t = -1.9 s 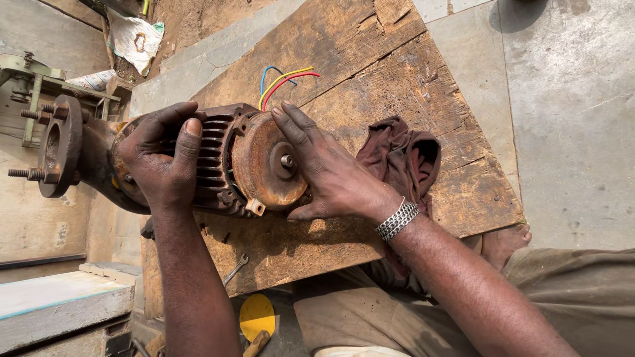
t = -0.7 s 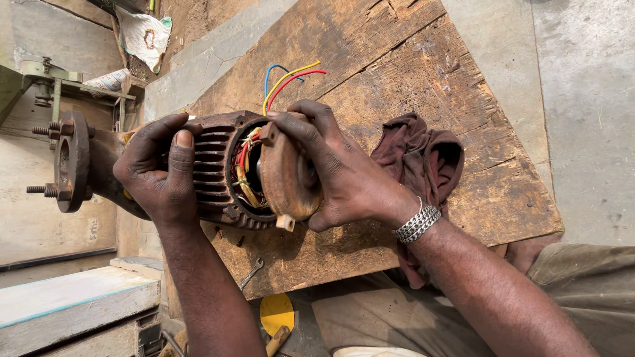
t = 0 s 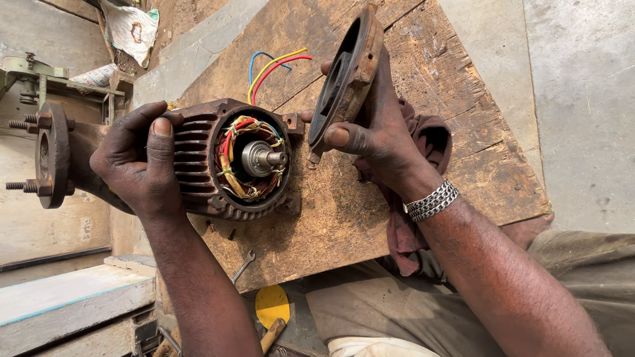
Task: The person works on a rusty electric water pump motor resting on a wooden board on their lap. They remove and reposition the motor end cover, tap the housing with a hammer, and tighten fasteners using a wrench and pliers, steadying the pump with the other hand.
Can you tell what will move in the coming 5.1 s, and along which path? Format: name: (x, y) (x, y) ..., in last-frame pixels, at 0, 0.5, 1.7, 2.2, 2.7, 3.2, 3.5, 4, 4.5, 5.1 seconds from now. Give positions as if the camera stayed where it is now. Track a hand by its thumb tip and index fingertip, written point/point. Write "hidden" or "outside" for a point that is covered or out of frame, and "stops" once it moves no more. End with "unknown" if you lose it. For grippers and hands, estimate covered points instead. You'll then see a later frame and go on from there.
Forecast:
round rusty motor end cover: (346, 81) (318, 86) (316, 53) (311, 76) (290, 93) (255, 149) (255, 151) (248, 175) (210, 202) (207, 195)
left hand: (165, 119)/(160, 105) (184, 125)/(180, 114) (140, 107)/(138, 97) (145, 99)/(140, 87) (158, 111)/(150, 90) (183, 125)/(166, 102) (133, 136)/(131, 116) (245, 269)/(176, 164) (275, 241)/(168, 174) (262, 258)/(165, 187)
right hand: (334, 143)/(358, 36) (333, 119)/(342, 44) (309, 92)/(362, 3) (309, 76)/(336, 36) (292, 114)/(324, 47) (263, 207)/(266, 79) (272, 203)/(242, 90) (268, 240)/(245, 98) (228, 255)/(174, 139) (234, 182)/(223, 58)

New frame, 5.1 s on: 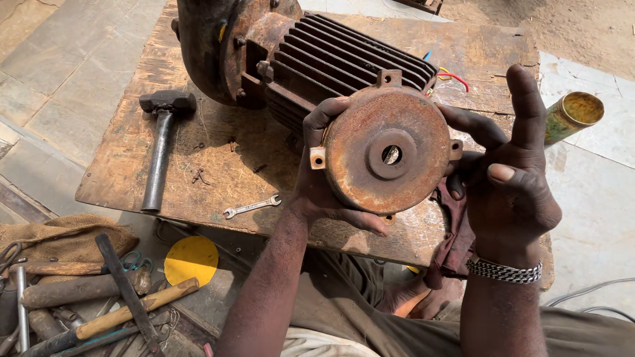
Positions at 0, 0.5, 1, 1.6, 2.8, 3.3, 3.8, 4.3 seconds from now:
round rusty motor end cover: (387, 151) (383, 156) (388, 152) (379, 153) (478, 158) (505, 172) (540, 167) (526, 169)
left hand: (379, 233)/(337, 110) (371, 247)/(335, 113) (372, 246)/(336, 112) (383, 234)/(334, 130) (388, 89)/(366, 54) (345, 58)/(327, 57) (306, 49)/(270, 66) (326, 52)/(307, 67)
right hand: (495, 172)/(517, 77) (520, 185)/(521, 85) (488, 178)/(505, 74) (421, 183)/(435, 118) (484, 161)/(494, 128) (552, 189)/(490, 152) (608, 170)/(511, 152) (594, 177)/(502, 153)

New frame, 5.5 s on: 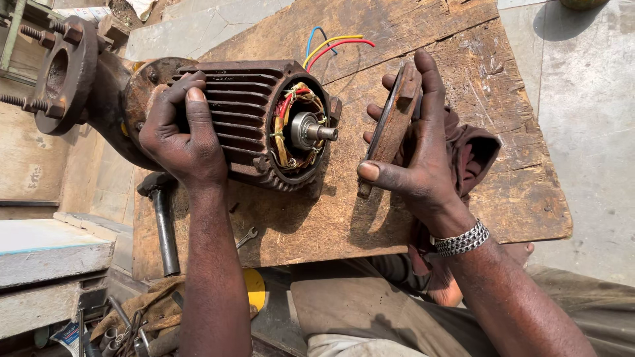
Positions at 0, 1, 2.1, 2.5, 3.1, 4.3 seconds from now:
round rusty motor end cover: (391, 125) (355, 136) (336, 128) (330, 123) (319, 127) (353, 118)
left hand: (193, 89)/(199, 82) (193, 91)/(199, 83) (199, 90)/(202, 80) (202, 90)/(203, 80) (203, 94)/(204, 83) (211, 88)/(215, 79)
right hand: (364, 173)/(426, 59) (332, 198)/(373, 68) (315, 203)/(371, 58) (309, 196)/(370, 49) (300, 196)/(342, 43) (319, 192)/(336, 51)

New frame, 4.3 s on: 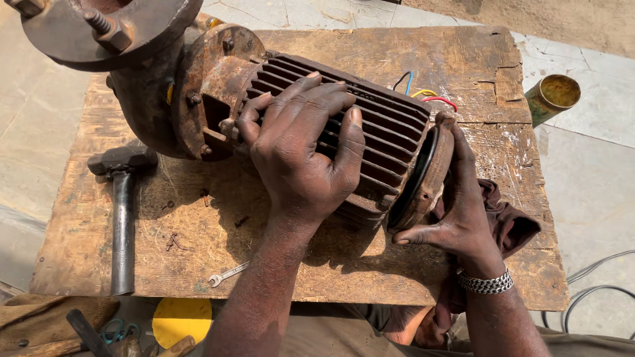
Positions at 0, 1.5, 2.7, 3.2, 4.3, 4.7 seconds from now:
round rusty motor end cover: (425, 177) (427, 175) (413, 156) (429, 148) (414, 155) (394, 160)
steel-handled hammer: (123, 208) (123, 208) (123, 208) (123, 208) (141, 194) (195, 205)
maroon cloth rag: (501, 226) (501, 226) (501, 226) (471, 239) (508, 193) (508, 193)
left hand: (353, 113)/(350, 103) (365, 114)/(359, 102) (363, 137)/(353, 95) (158, 219)/(119, 202) (162, 216)/(139, 223) unknown
right hand: (399, 245)/(454, 119) (390, 242)/(454, 118) (392, 233)/(438, 136) (469, 220)/(466, 185) (439, 128)/(422, 114) (436, 135)/(421, 117)

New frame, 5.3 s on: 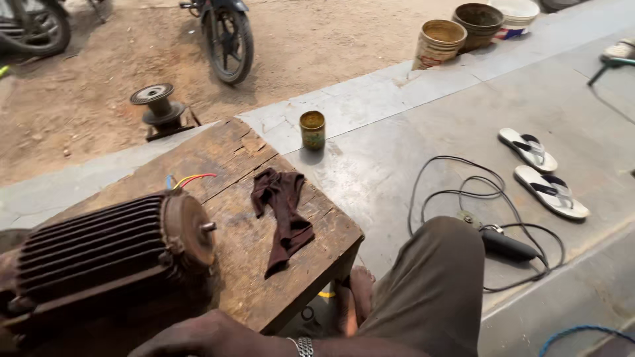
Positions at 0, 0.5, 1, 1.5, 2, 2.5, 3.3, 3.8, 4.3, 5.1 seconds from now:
steel-handled hammer: (167, 322) (285, 230) (264, 216) (253, 207) (234, 222) (235, 220) (237, 236) (236, 233) (234, 230) (241, 222)
right hand: (171, 347)/(157, 298) (283, 225)/(276, 229) (256, 220)/(253, 215) (252, 212)/(245, 203) (238, 217)/(230, 221) (238, 215)/(231, 222) (237, 231)/(232, 236) (238, 228)/(233, 233) (237, 225)/(232, 230) (238, 225)/(237, 219)

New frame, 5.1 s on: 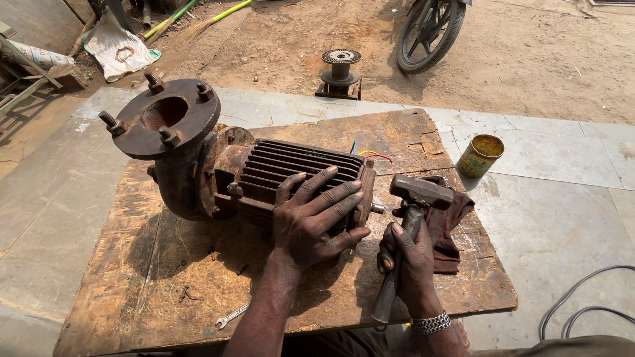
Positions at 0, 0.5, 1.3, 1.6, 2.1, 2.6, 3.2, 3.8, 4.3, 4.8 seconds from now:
steel-handled hammer: (409, 226) (423, 206) (409, 183) (405, 184) (434, 162) (413, 165) (416, 160) (399, 190) (412, 178) (429, 159)
left hand: (370, 227)/(359, 195) (375, 227)/(352, 172) stops
right hand: (399, 224)/(397, 216) (410, 224)/(406, 214) (414, 196)/(405, 191) (413, 197)/(403, 188) (426, 181)/(414, 181) (421, 182)/(413, 179) (419, 179)/(411, 177) (413, 199)/(407, 186) (418, 195)/(416, 194) (424, 176)/(410, 168)

